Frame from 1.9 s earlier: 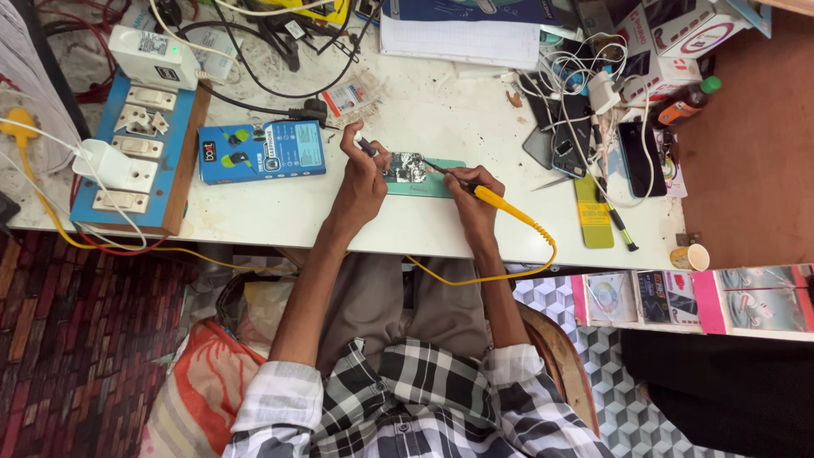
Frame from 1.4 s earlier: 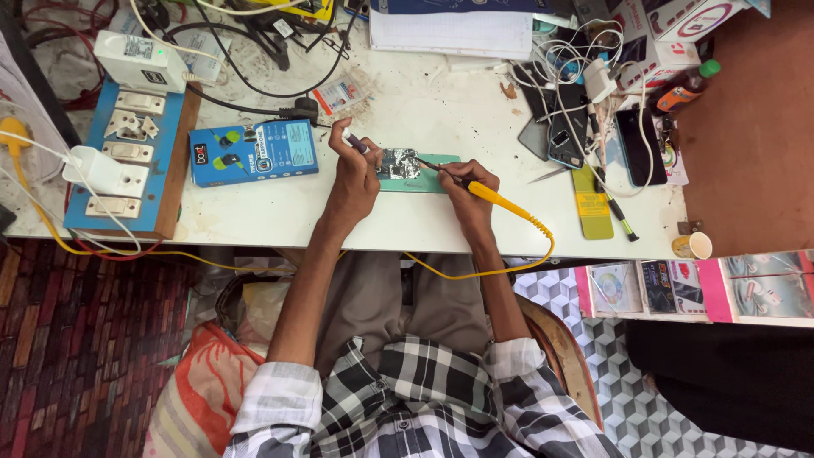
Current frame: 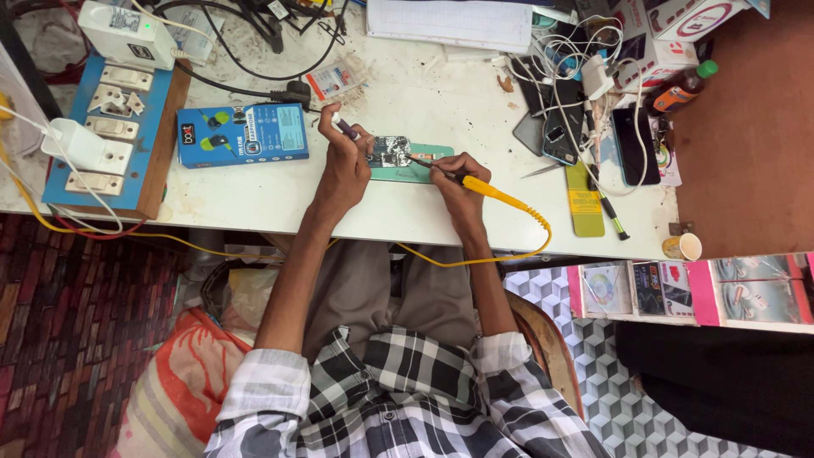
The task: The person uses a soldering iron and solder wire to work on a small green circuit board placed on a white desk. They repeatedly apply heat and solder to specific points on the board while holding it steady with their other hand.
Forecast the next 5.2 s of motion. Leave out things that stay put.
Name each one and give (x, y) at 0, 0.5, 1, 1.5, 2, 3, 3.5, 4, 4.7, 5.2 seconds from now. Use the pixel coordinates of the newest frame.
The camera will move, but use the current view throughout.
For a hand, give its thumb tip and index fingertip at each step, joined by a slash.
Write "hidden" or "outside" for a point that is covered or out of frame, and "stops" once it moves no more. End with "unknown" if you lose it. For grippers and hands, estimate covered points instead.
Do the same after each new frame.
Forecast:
yellow soldering iron: (471, 183) (467, 183) (482, 174) (498, 182) (500, 186) (491, 182) (497, 177) (472, 159) stops
right hand: (434, 170)/(444, 175) (432, 169)/(442, 173) (454, 151)/(458, 145) (490, 163)/(481, 149) (481, 167)/(481, 157) (468, 158)/(463, 149) (473, 155)/(459, 149) (440, 144)/(433, 152) stops

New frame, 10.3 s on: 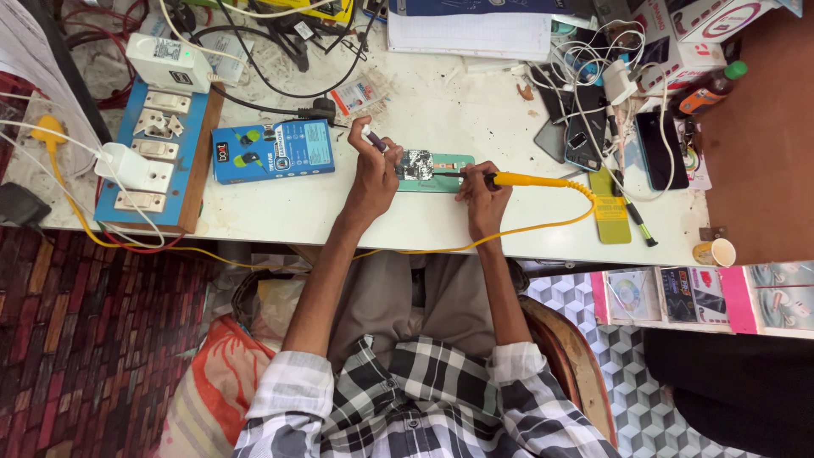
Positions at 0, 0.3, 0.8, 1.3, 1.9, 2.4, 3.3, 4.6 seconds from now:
right hand: (472, 165)/(466, 175) (474, 163)/(467, 173) (472, 161)/(465, 171) (471, 159)/(463, 170) (470, 159)/(461, 167) (462, 162)/(456, 161) (470, 160)/(455, 165) (466, 163)/(454, 172)

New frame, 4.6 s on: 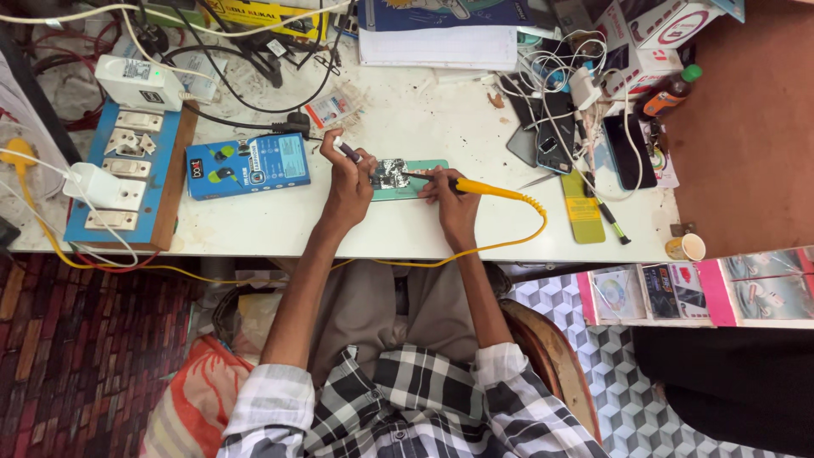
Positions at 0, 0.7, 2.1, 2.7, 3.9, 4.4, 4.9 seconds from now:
right hand: (440, 168)/(429, 177) (436, 169)/(425, 176) (456, 167)/(451, 165) (449, 176)/(442, 165) (435, 175)/(425, 183) (432, 177)/(421, 188) (435, 176)/(424, 189)

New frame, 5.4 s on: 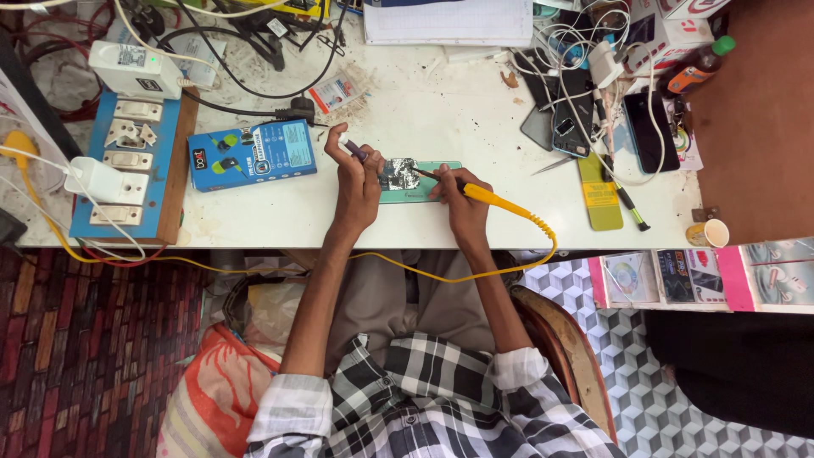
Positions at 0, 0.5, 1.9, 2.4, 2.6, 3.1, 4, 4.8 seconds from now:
yellow soldering iron: (472, 191) (469, 191) (480, 189) (474, 195) (474, 194) (477, 169) stops
right hand: (445, 168)/(435, 178) (441, 169)/(432, 177) (451, 165)/(442, 170) (449, 170)/(439, 165) (452, 166)/(438, 175) (451, 159)/(448, 154) (449, 156)/(445, 174) (447, 158)/(445, 172)

